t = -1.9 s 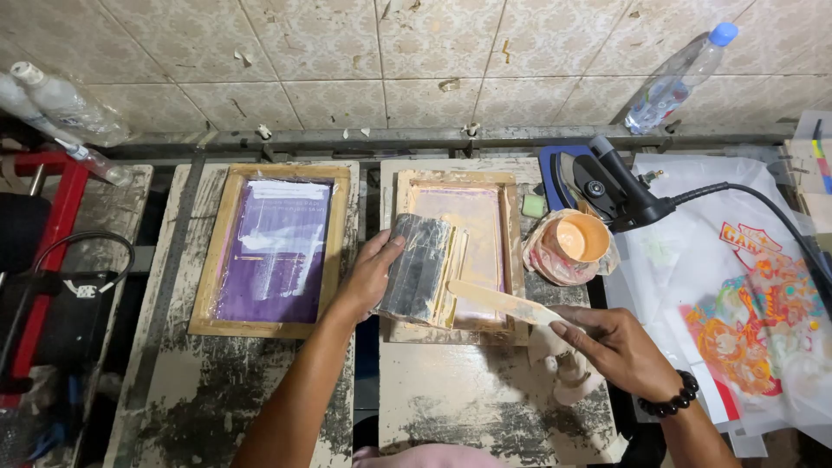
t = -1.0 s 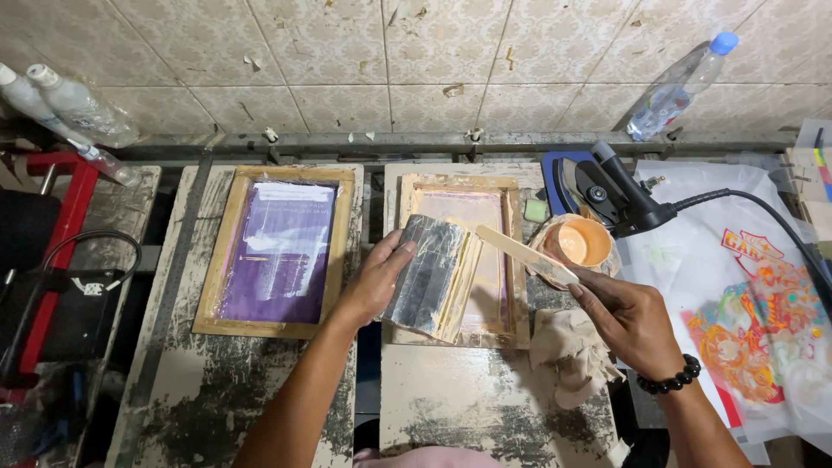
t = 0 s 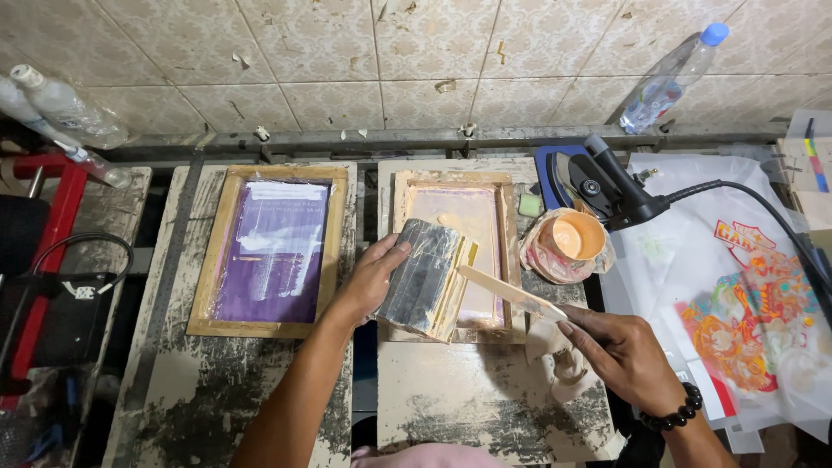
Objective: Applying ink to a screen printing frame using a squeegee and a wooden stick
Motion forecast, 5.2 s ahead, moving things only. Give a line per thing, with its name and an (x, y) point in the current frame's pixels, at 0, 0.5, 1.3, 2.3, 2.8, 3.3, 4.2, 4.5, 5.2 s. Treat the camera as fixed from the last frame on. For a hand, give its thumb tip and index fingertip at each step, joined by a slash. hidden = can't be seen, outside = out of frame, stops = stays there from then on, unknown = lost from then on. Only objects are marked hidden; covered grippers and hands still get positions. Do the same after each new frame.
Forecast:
ink-stained metal squeegee: (425, 279) (422, 277) (410, 251) (439, 290) (436, 289) (426, 280) (402, 261) stops
flat wooden stick: (521, 299) (511, 329) (531, 334) (549, 279) (538, 273) (526, 314) (509, 274) (499, 252) (567, 275)
left hand: (405, 245)/(396, 232) (401, 243)/(392, 232) (397, 248)/(365, 220) (419, 293)/(424, 298) (401, 291)/(421, 301) (407, 280)/(414, 289) (374, 260)/(380, 268) (389, 268)/(377, 278) (398, 272)/(384, 264)
right hand: (568, 333)/(555, 309) (559, 361)/(543, 334) (573, 364)/(555, 348) (581, 310)/(572, 299) (575, 304)/(569, 292) (566, 341)/(550, 336) (523, 310)/(523, 285) (489, 296)/(493, 265) (590, 320)/(582, 300)

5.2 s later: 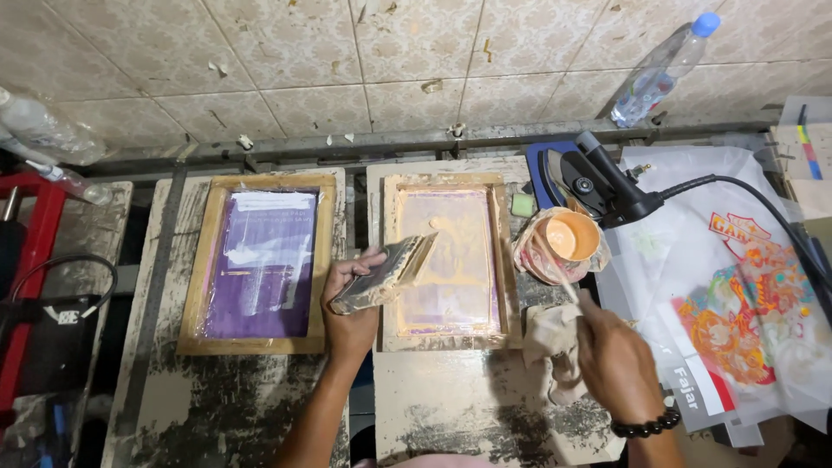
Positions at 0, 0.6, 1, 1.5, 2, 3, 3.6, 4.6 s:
ink-stained metal squeegee: (387, 273) (429, 295) (433, 290) (478, 210) (430, 226) (446, 231) (441, 227) (441, 250)
flat wooden stick: (559, 273) (574, 257) stops
left hand: (385, 281)/(370, 274) (427, 298)/(407, 295) (446, 291)/(437, 301) (412, 297)/(394, 280) (411, 294)/(393, 276) (406, 284)/(397, 275) stops
right hand: (582, 321)/(574, 300) (518, 293)/(530, 255) (464, 315)/(458, 304) (490, 230)/(485, 229) (453, 236)/(440, 220) (469, 237)/(461, 227) (461, 233)/(454, 226) (468, 258)/(458, 248)

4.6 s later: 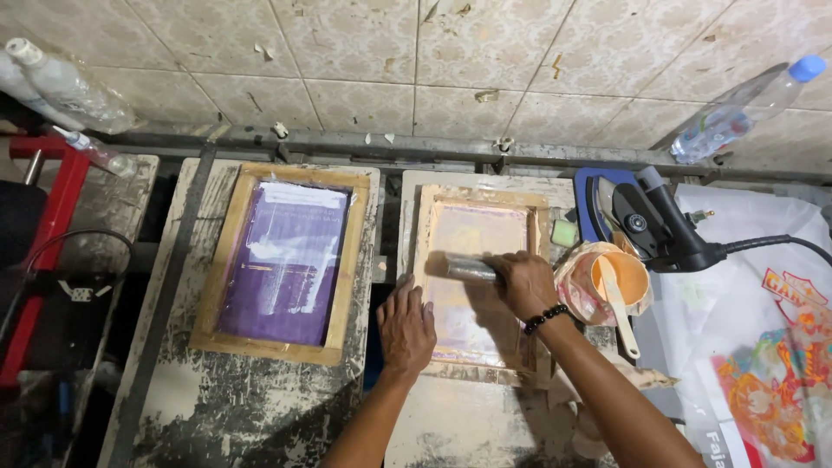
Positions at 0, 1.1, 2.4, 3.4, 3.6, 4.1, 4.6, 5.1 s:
ink-stained metal squeegee: (469, 269) (469, 276) (471, 242) (468, 282) (469, 246) (472, 229) (468, 269) (474, 254)
right hand: (497, 281)/(489, 269) (496, 289)/(488, 276) (489, 252)/(481, 243) (495, 292)/(488, 283) (489, 257)/(481, 249) (497, 236)/(488, 230) (495, 272)/(485, 272) (502, 267)/(491, 255)

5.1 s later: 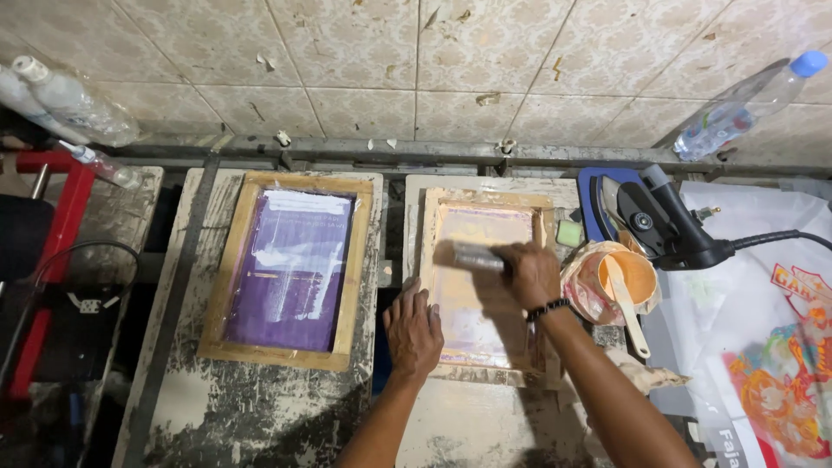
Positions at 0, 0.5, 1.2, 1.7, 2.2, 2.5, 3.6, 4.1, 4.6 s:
ink-stained metal squeegee: (478, 257) (469, 257) (475, 256) (472, 237) (472, 293) (474, 264) (479, 246) (474, 229) (479, 284)
left hand: (436, 304)/(428, 295) (434, 302)/(428, 294) (431, 306)/(427, 298) (473, 362)/(472, 335) outside (518, 275)/(514, 256) (448, 315)/(447, 309) (427, 334)/(426, 331) outside
right hand: (507, 270)/(496, 259) (498, 267)/(495, 261) (490, 264)/(481, 256) (498, 235)/(491, 234) (501, 307)/(502, 300) (487, 273)/(483, 265) (496, 254)/(491, 248) (500, 235)/(493, 228) (507, 295)/(501, 287)

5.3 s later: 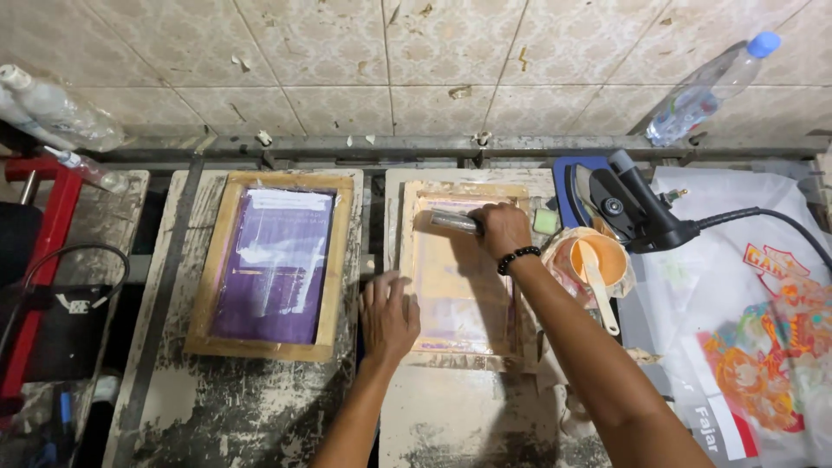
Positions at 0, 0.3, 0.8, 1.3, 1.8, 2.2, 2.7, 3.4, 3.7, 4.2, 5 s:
ink-stained metal squeegee: (456, 222) (449, 256) (454, 306) (569, 257) (627, 245) (619, 255) (542, 265) (456, 252) (454, 238) (447, 289) (447, 223)
left hand: (411, 300)/(408, 284) (412, 349)/(404, 325) (418, 366)/(413, 348) (418, 361)/(412, 348) (419, 326)/(416, 309) (418, 341)/(413, 326) (413, 373)/(415, 354) (417, 316)/(408, 286) (418, 302)/(411, 279) stops
right hand: (484, 220)/(474, 222) (468, 257)/(466, 250) (477, 318)/(473, 308) (567, 285)/(576, 282) (616, 275)/(626, 262) (613, 287)/(621, 278) (529, 291)/(544, 284) (467, 271)/(460, 244) (478, 251)/(472, 242) (473, 297)/(470, 295) (474, 221)/(463, 219)

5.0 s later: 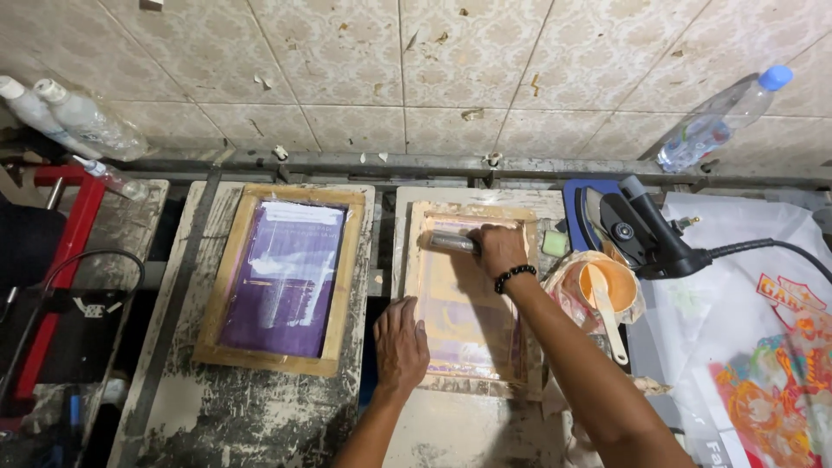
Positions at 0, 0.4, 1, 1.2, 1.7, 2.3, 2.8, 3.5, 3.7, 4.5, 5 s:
ink-stained metal squeegee: (455, 242) (459, 296) (458, 251) (452, 251) (460, 255) (456, 246) (456, 263) (457, 247) (451, 306) (461, 244) (451, 319)
right hand: (482, 241)/(471, 239) (477, 298)/(485, 306) (487, 249)/(475, 247) (474, 252)/(468, 248) (477, 267)/(471, 260) (481, 248)/(478, 253) (483, 266)/(473, 259) (483, 250)/(475, 250) (477, 306)/(464, 296) (492, 241)/(477, 236) (479, 318)/(471, 319)

